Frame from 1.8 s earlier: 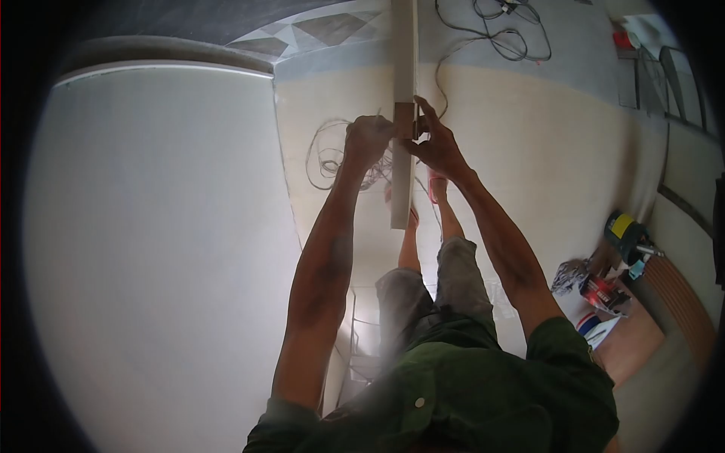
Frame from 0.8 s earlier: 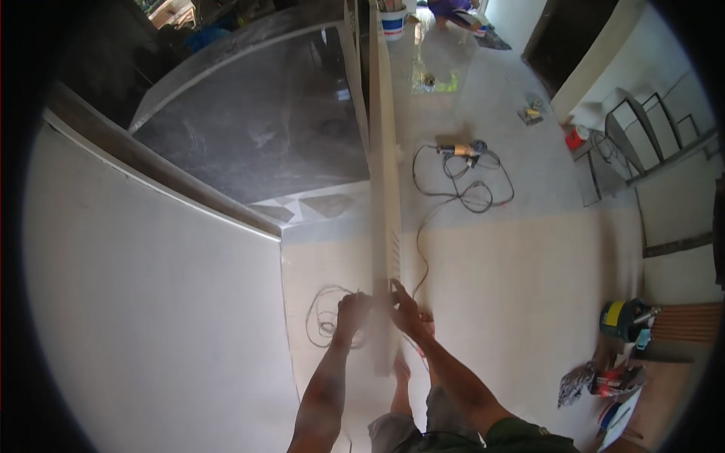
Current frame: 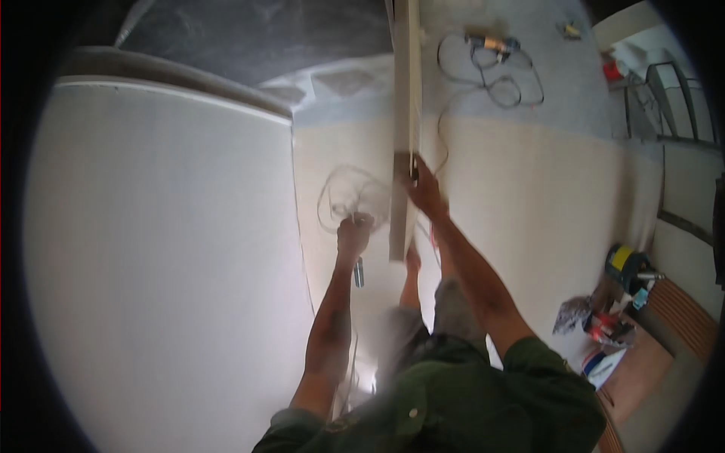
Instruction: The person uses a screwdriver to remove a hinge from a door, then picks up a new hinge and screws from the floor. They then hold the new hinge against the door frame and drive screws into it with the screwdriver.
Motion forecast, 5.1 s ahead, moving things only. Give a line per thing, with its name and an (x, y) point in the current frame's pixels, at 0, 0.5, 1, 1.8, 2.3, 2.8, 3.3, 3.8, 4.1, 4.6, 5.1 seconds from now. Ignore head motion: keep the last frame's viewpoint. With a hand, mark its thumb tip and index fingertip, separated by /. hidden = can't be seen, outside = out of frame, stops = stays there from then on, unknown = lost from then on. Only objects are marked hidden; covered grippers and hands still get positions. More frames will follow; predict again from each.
screwdriver with dark handle: (359, 265) hidden hidden hidden hidden hidden hidden (346, 340) (346, 337) (344, 334) (340, 342)
left hand: (369, 224)/(368, 230) (375, 313)/(372, 313) (388, 320)/(385, 317) (415, 343)/(409, 335) unknown
right hand: (401, 176)/(416, 153) (399, 177)/(418, 154) (429, 218)/(436, 208) (435, 321)/(437, 305) (464, 318)/(462, 305) (466, 310)/(463, 299) (464, 310)/(460, 301) (465, 310)/(460, 304) (466, 308)/(462, 302) stops

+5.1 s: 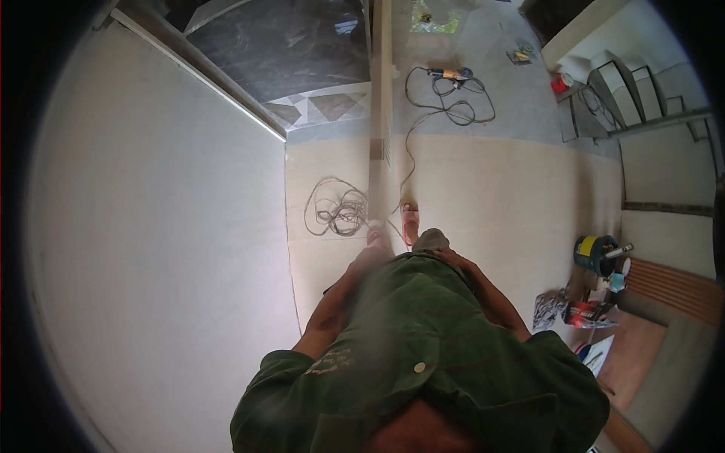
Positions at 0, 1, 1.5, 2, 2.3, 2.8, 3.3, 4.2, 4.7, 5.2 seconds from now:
screwdriver with dark handle: (328, 291) hidden hidden hidden hidden (422, 208) (483, 155) (509, 77) (475, 3) outside
left hand: (390, 263)/(383, 261) (390, 261)/(384, 258) (390, 266)/(384, 263) (390, 263)/(384, 260) (390, 265)/(383, 261) (418, 207)/(417, 205) (476, 123)/(472, 117) (464, 60)/(455, 61) outside outside
right hand: (433, 252)/(430, 252) (432, 253)/(431, 251) (432, 253)/(430, 252) (431, 252)/(429, 250) (424, 250)/(430, 248) (428, 227)/(423, 224) (484, 152)/(475, 154) (508, 77)/(512, 83) (477, 5)/(482, 8) outside

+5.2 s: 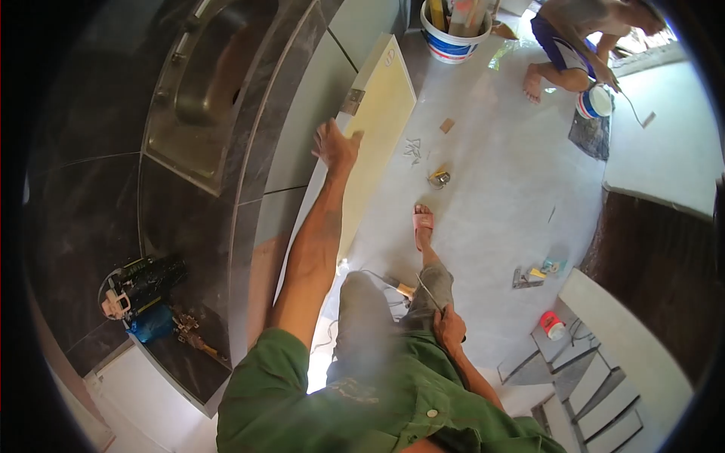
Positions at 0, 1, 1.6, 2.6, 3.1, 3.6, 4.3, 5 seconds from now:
screwdriver with dark handle: (437, 306) (444, 290) (428, 291) (424, 294) (422, 292) (423, 294) (431, 284) (424, 284)
left hand: (359, 137)/(332, 123) (350, 125)/(341, 118) (354, 125)/(343, 119) (358, 117)/(347, 114) (359, 117)/(348, 115) (359, 116)/(345, 111) (354, 120)/(338, 110) (355, 117)/(339, 107)
right hand: (437, 311)/(445, 314) (443, 296)/(452, 301) (430, 300)/(438, 305) (424, 301)/(432, 306) (424, 300)/(431, 305) (425, 299)/(433, 303) (434, 290)/(442, 291) (427, 290)/(435, 291)

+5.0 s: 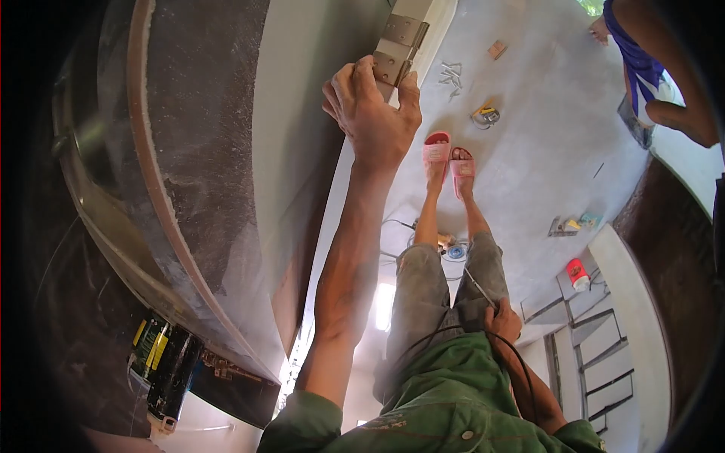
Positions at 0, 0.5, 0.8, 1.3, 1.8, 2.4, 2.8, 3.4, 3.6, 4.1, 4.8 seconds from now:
screwdriver with dark handle: (487, 298) (487, 298) (488, 298) (489, 296) (491, 295) (492, 298) (499, 296) (499, 295) (499, 294) (503, 291) (505, 287)
left hand: (412, 81)/(373, 59) (413, 78)/(375, 61) (416, 85)/(374, 61) (413, 86)/(374, 61) (417, 87)/(373, 61) (418, 85)/(371, 58) (418, 78)/(370, 52) (423, 81)/(372, 50) (425, 90)/(367, 58) (404, 89)/(359, 63) (409, 94)/(354, 69)
right hand: (491, 307)/(499, 306) (492, 307)/(500, 306) (493, 307)/(500, 306) (495, 307)/(502, 306) (496, 306)/(503, 306) (495, 308)/(504, 306) (501, 306)/(510, 305) (501, 305)/(510, 306) (502, 306)/(510, 307) (505, 303)/(514, 303) (507, 298)/(517, 297)

